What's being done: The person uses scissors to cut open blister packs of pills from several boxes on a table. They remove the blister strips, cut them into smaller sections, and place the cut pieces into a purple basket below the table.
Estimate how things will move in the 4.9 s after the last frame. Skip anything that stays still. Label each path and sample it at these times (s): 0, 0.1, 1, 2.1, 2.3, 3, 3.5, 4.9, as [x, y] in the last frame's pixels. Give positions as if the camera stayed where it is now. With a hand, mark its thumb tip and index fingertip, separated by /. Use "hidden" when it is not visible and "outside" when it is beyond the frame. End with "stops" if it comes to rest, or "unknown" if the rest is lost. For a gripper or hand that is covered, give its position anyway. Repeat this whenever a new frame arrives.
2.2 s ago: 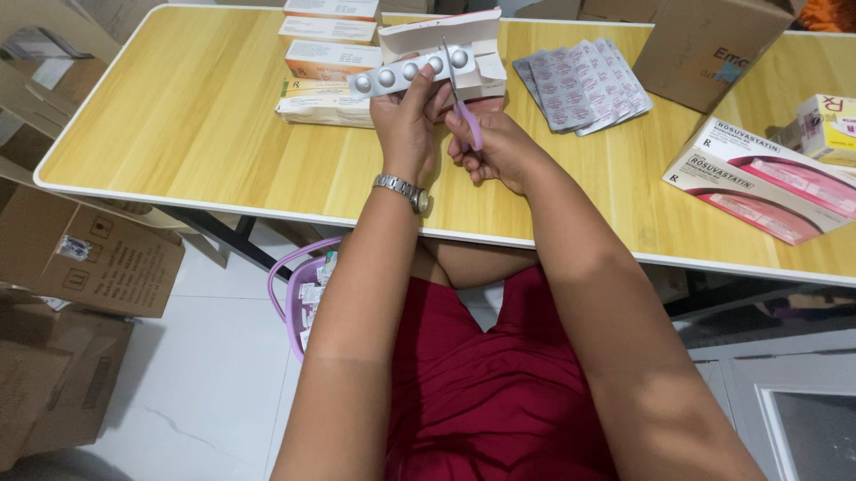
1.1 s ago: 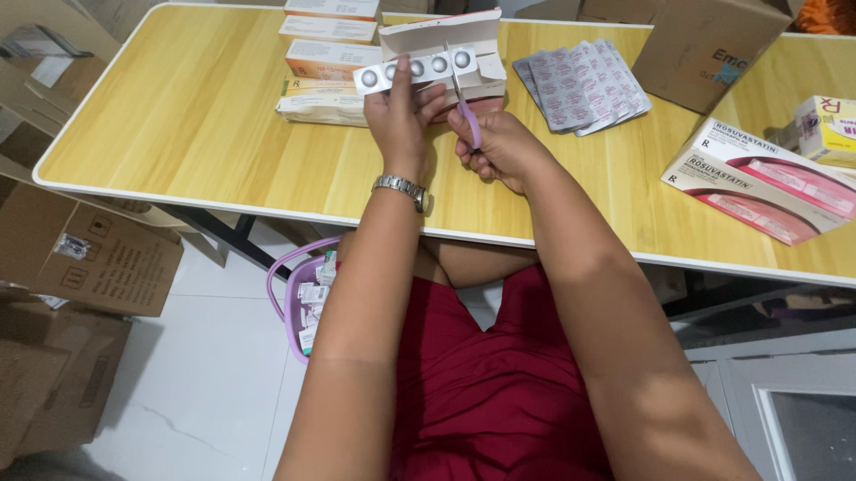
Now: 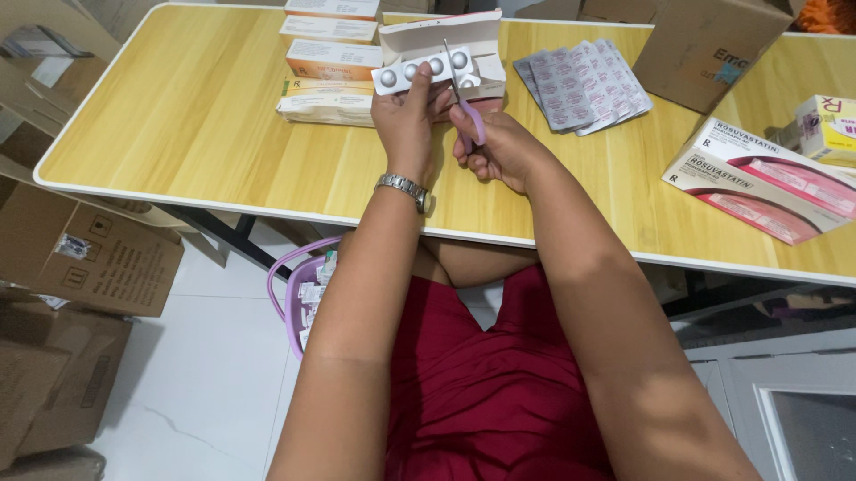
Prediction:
purple-handled scissors: [463, 102] [463, 102] [465, 103] [458, 105] [459, 105] [458, 105] [458, 104] [576, 60]
single-row silver blister strip: [423, 69] [423, 70] [405, 64] [427, 68] [419, 66] [436, 66] [437, 66] [446, 90]
silver blister pack of round pills: [578, 86] [578, 86] [578, 86] [578, 86] [578, 86] [578, 86] [578, 86] [562, 52]
left hand: [424, 67]/[422, 67] [425, 67]/[422, 67] [395, 67]/[400, 68] [406, 68]/[418, 71] [401, 68]/[409, 77] [421, 69]/[427, 81] [422, 68]/[427, 81] [453, 91]/[454, 83]
right hand: [455, 107]/[462, 146] [455, 108]/[464, 144] [458, 110]/[464, 148] [447, 119]/[464, 147] [450, 115]/[465, 146] [452, 111]/[459, 139] [449, 115]/[466, 142] [559, 81]/[611, 52]

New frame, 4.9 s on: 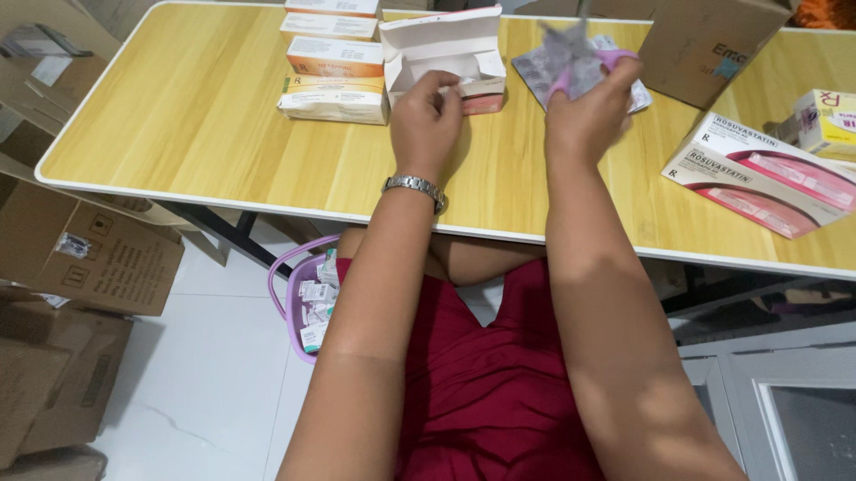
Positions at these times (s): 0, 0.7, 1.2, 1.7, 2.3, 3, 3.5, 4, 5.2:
purple-handled scissors: [578, 59] [476, 111] [461, 130] [469, 125] [468, 123] [464, 122] [479, 114] [476, 112] [489, 94]
silver blister pack of round pills: [564, 51] [380, 24] [375, 29] [425, 35] [427, 38] [424, 39] [457, 45] [456, 47] [474, 54]
left hand: [455, 89]/[456, 82] [395, 60]/[406, 56] [374, 60]/[389, 57] [416, 62]/[427, 49] [417, 59]/[430, 53] [415, 58]/[416, 37] [447, 69]/[452, 51] [448, 68]/[458, 54] [467, 79]/[472, 87]
right hand: [561, 80]/[613, 50] [452, 144]/[460, 143] [458, 155]/[478, 169] [462, 141]/[478, 165] [460, 137]/[474, 165] [457, 145]/[474, 169] [466, 123]/[463, 146] [464, 119]/[471, 151] [483, 103]/[484, 125]

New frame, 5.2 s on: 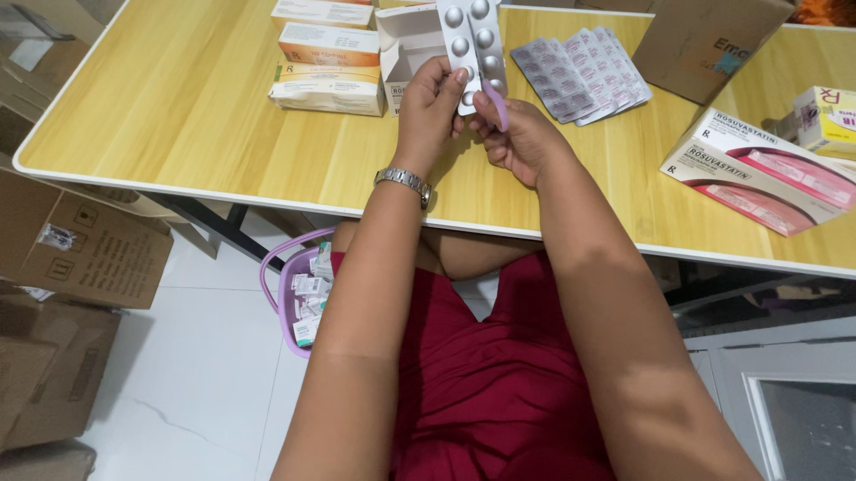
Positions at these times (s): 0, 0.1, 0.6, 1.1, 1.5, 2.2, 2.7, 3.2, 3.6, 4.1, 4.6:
purple-handled scissors: [487, 86] [488, 85] [484, 92] [498, 77] [498, 81] [492, 84] [502, 71] [503, 67] [499, 74] [496, 82] [548, 58]
silver blister pack of round pills: [472, 43] [473, 42] [470, 49] [486, 54] [486, 58] [482, 61] [489, 64] [491, 67] [489, 68] [489, 67] [476, 111]
left hand: [464, 70]/[469, 78] [461, 68]/[468, 81] [454, 64]/[464, 82] [474, 78]/[474, 100] [469, 80]/[474, 99] [465, 77]/[468, 102] [478, 89]/[485, 106] [480, 92]/[483, 111] [474, 89]/[482, 108] [472, 87]/[487, 100] [458, 110]/[464, 116]
right hand: [481, 94]/[481, 117] [479, 95]/[483, 119] [471, 99]/[479, 130] [495, 83]/[484, 94] [491, 88]/[482, 105] [486, 90]/[481, 122] [501, 77]/[487, 102] [498, 77]/[489, 88] [490, 79]/[485, 103] [483, 89]/[477, 112] [510, 75]/[519, 56]

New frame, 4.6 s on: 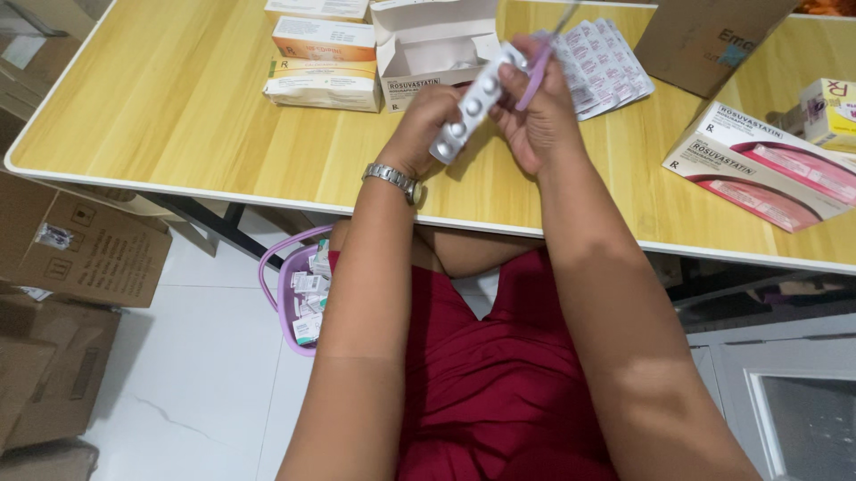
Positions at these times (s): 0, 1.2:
purple-handled scissors: [546, 53] [458, 103]
silver blister pack of round pills: [472, 108] [402, 64]
single-row silver blister strip: [515, 57] [519, 77]
left hand: [455, 107]/[460, 114] [429, 55]/[432, 57]
right hand: [507, 71]/[516, 51] [450, 122]/[460, 152]

